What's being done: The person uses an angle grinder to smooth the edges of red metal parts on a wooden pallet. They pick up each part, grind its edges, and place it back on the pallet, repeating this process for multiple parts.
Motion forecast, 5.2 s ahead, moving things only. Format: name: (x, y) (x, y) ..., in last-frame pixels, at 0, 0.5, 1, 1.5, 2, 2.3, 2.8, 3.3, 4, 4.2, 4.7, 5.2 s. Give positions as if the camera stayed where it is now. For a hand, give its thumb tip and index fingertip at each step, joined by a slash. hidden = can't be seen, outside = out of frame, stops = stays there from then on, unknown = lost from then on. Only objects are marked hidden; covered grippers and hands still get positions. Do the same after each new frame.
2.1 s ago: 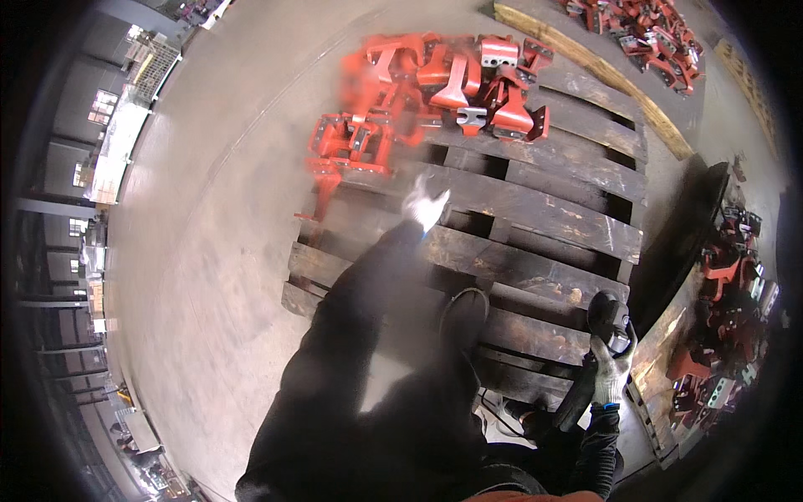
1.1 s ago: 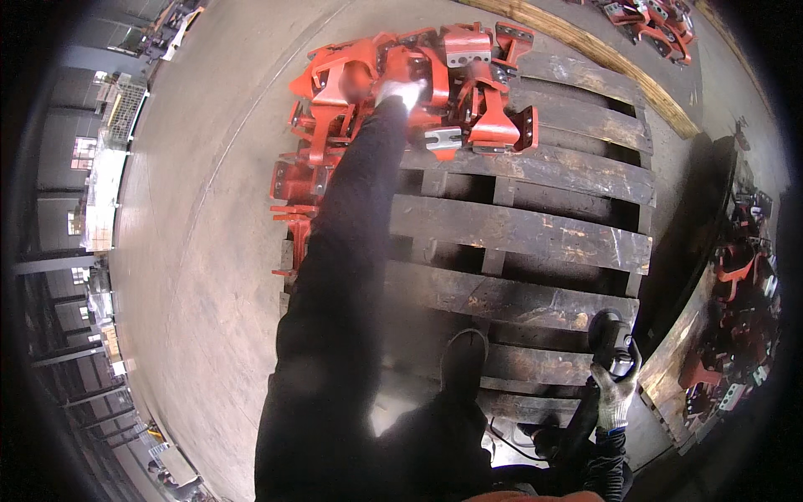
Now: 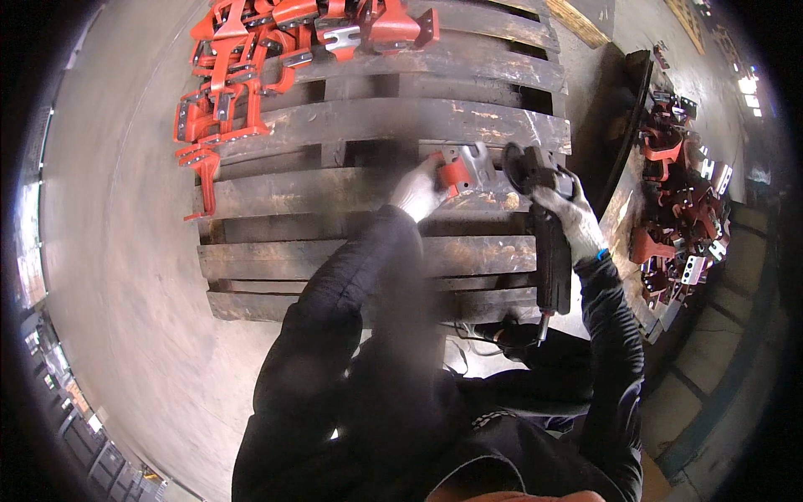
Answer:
black angle grinder: (547, 220) (545, 218) (545, 234) (536, 233) (535, 224) (529, 203) (550, 259) (531, 209) (525, 223) (516, 202) (506, 188) (501, 192)
red metal bracket: (459, 172) (462, 170) (464, 170) (463, 171) (462, 171) (460, 173) (457, 147) (458, 201) (456, 198) (465, 200) (468, 202) (461, 201)
left hand: (452, 184)/(444, 160) (452, 184)/(446, 158) (453, 184)/(446, 163) (455, 187)/(448, 163) (454, 188)/(445, 165) (457, 187)/(448, 163) (451, 165)/(433, 137) (451, 193)/(448, 188) (442, 188)/(451, 189) (442, 192)/(460, 190) (445, 192)/(463, 194) (435, 198)/(454, 194)
right hand: (537, 205)/(545, 176) (533, 192)/(536, 173) (520, 224)/(549, 180) (505, 234)/(534, 180) (506, 222)/(530, 168) (500, 191)/(526, 147) (538, 260)/(538, 234) (515, 194)/(541, 159) (506, 213)/(532, 173) (493, 210)/(518, 169) (500, 206)/(505, 175) (488, 218)/(504, 178)

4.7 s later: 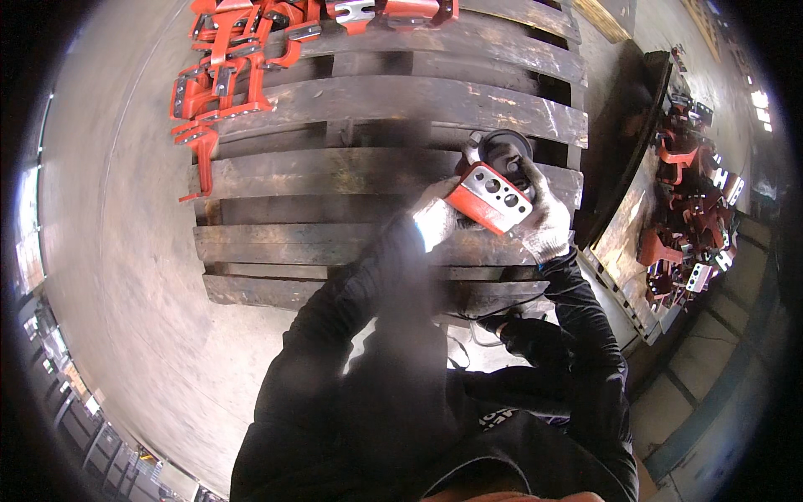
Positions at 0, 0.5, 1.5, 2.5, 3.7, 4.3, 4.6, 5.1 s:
black angle grinder: (521, 178) (516, 183) (537, 213) (525, 214) (499, 186) (511, 215) (510, 213) (542, 206)
red metal bracket: (482, 191) (473, 189) (450, 157) (429, 146) (431, 145) (426, 134) (421, 135) (435, 145)
left hand: (457, 179)/(476, 182) (446, 184)/(465, 181) (436, 147)/(442, 150) (420, 133)/(421, 132) (426, 139)/(435, 141) (400, 129)/(418, 128) (407, 121)/(426, 118) (413, 129)/(420, 126)
right hand: (514, 197)/(521, 165) (501, 209)/(521, 168) (516, 216)/(552, 178) (505, 212)/(535, 167) (468, 191)/(511, 137) (484, 217)/(522, 171) (484, 223)/(521, 170) (518, 205)/(555, 167)

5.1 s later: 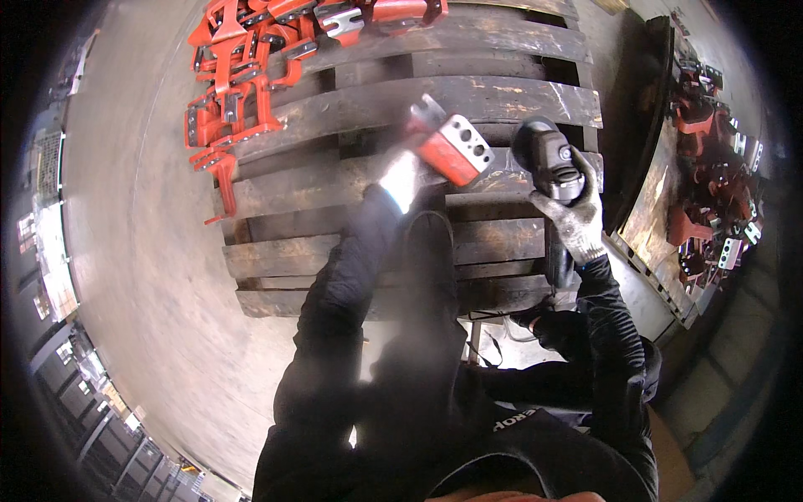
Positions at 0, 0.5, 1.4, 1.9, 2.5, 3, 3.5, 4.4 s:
black angle grinder: (560, 195) (557, 187) (546, 207) (534, 239) (547, 210) (522, 188) (526, 217) (528, 189)
red metal bracket: (447, 143) (495, 156) (498, 155) (499, 152) (503, 151) stops
left hand: (421, 130)/(429, 127) (483, 160)/(471, 139) (469, 171)/(468, 158) (462, 171)/(465, 159) (476, 169)/(474, 157) (489, 167)/(480, 146) (491, 167)/(478, 148) (489, 166)/(475, 154)
right hand: (534, 196)/(568, 151) (533, 182)/(560, 143) (530, 182)/(520, 168) (514, 224)/(541, 194) (525, 212)/(556, 176) (492, 168)/(518, 131) (509, 226)/(531, 181) (509, 193)/(535, 152)

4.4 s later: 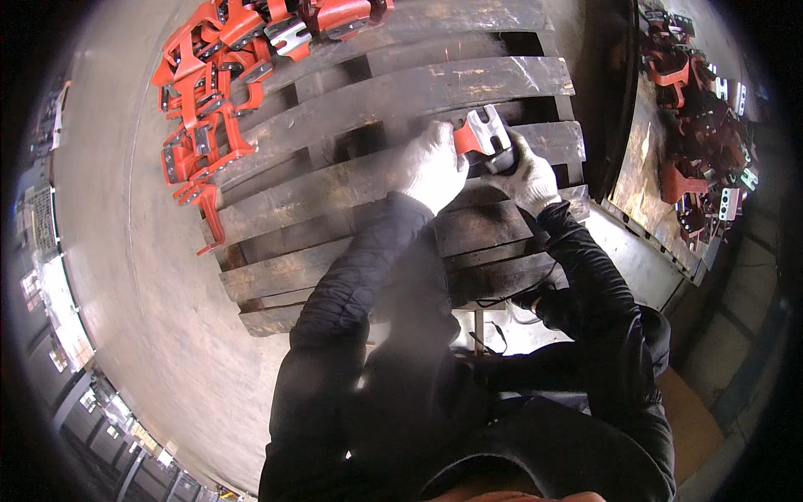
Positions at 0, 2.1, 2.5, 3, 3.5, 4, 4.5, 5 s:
black angle grinder: (506, 169) (633, 249) (634, 245) (599, 221) (570, 214) (585, 220) (590, 231) (589, 226)
red metal bracket: (178, 158) (178, 158) (178, 158) (178, 158) (180, 160) (164, 177) (277, 274) (340, 225)
right hand: (487, 177)/(507, 130) (656, 228)/(646, 202) (651, 224)/(645, 201) (608, 188)/(610, 177) (572, 182)/(578, 169) (583, 196)/(594, 170) (592, 206)/(600, 183) (589, 208)/(602, 183)

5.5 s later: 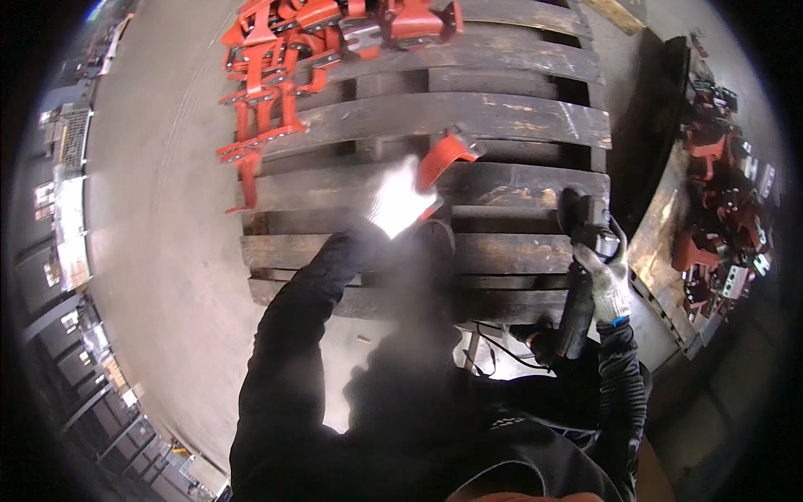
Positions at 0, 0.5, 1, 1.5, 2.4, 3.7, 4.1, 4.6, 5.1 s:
black angle grinder: (583, 270) (590, 213) (581, 218) (574, 227) (575, 235) (579, 231) (585, 229) (591, 238) (587, 251)
red metal bracket: (439, 166) (495, 166) (494, 164) (496, 161) (498, 166) (499, 166) (499, 167) (497, 165) (466, 140)
left hand: (436, 191)/(415, 173) (487, 178)/(482, 155) (487, 177)/(477, 154) (491, 177)/(480, 157) (495, 182)/(480, 159) (495, 183)/(481, 158) (495, 181)/(484, 156) (496, 180)/(487, 159) (469, 145)/(445, 128)
right hand: (580, 246)/(607, 219) (580, 194)/(579, 170) (567, 211)/(561, 181) (545, 210)/(576, 166) (545, 217)/(573, 169) (549, 220)/(576, 172) (570, 217)/(568, 187) (583, 233)/(577, 208) (579, 219)/(598, 196)

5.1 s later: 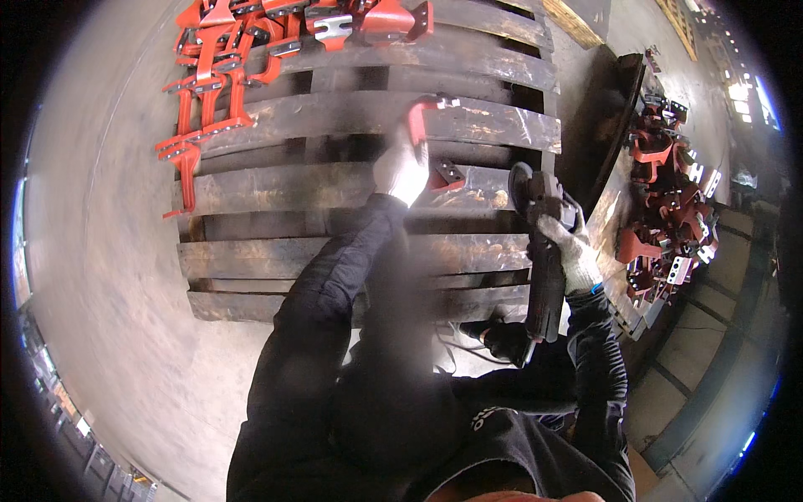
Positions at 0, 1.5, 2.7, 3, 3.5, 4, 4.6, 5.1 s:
black angle grinder: (547, 248) (489, 191) (496, 195) (493, 191) (517, 224) (505, 223) (497, 230) (503, 236)
red metal bracket: (427, 141) (462, 213) (456, 199) (457, 200) (410, 151) (405, 152) (412, 162) (410, 150)
left hand: (426, 145)/(399, 127) (440, 201)/(455, 201) (433, 197)/(452, 192) (436, 194)/(452, 192) (402, 148)/(397, 148) (396, 145)/(389, 145) (410, 161)/(413, 164) (388, 147)/(400, 152)
right hand: (542, 219)/(555, 197) (477, 211)/(498, 166) (482, 221)/(500, 176) (481, 228)/(499, 184) (517, 229)/(523, 187) (481, 228)/(512, 179) (479, 226)/(502, 178) (488, 222)/(516, 185)

